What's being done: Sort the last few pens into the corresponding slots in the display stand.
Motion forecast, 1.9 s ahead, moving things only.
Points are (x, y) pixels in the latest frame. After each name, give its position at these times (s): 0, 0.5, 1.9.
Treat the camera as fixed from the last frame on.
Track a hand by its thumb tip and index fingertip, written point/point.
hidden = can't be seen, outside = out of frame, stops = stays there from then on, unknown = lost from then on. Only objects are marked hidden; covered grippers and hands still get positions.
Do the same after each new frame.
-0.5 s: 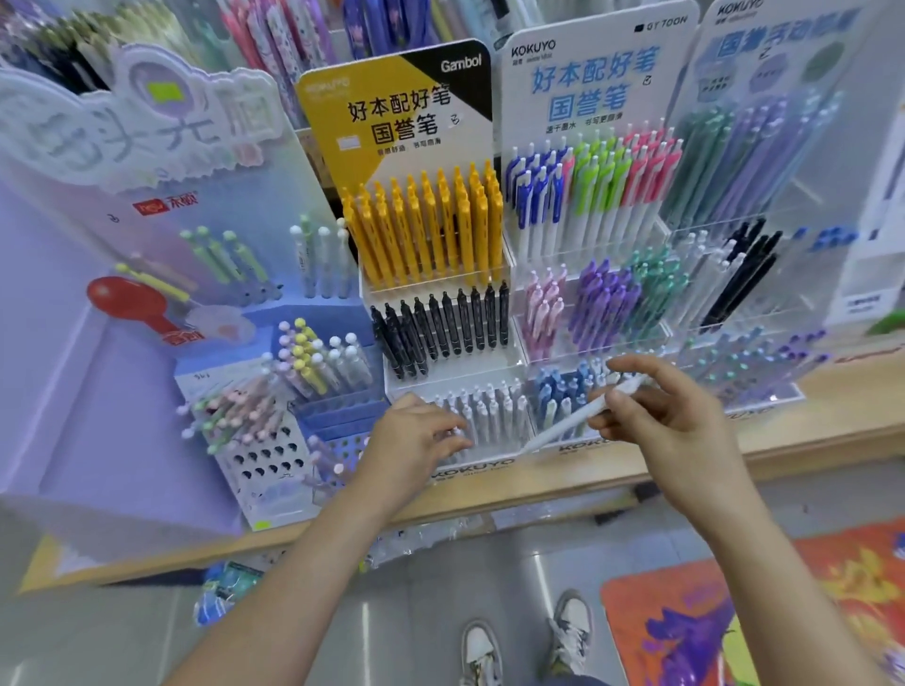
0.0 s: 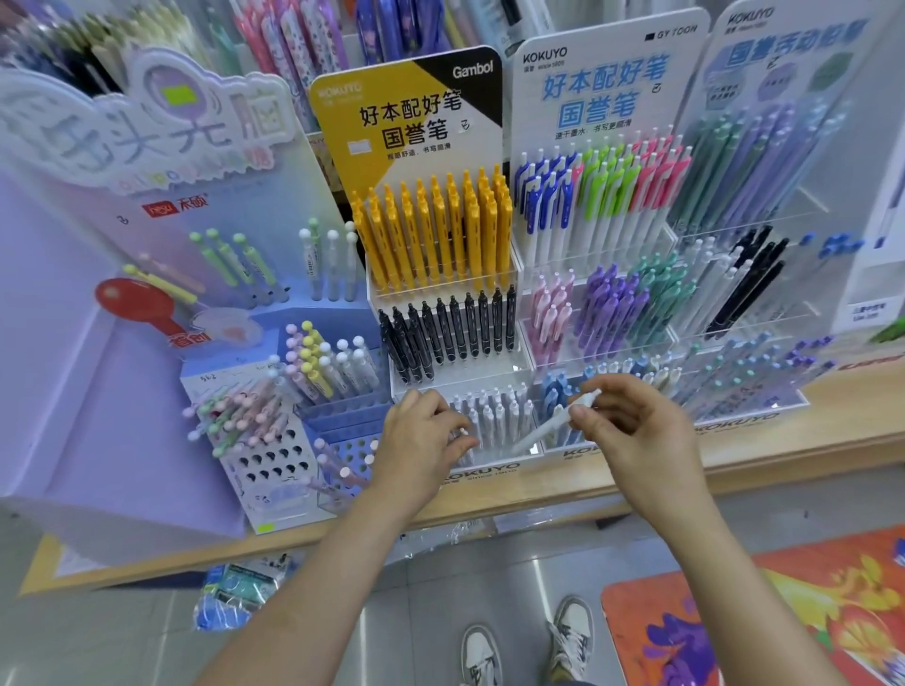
white retractable pen: (556, 421) (508, 429) hidden
left hand: (477, 442)/(467, 427) (429, 453)/(432, 430) (433, 437)/(434, 425)
right hand: (571, 410)/(580, 389) (521, 424)/(521, 405) (475, 426)/(473, 420)

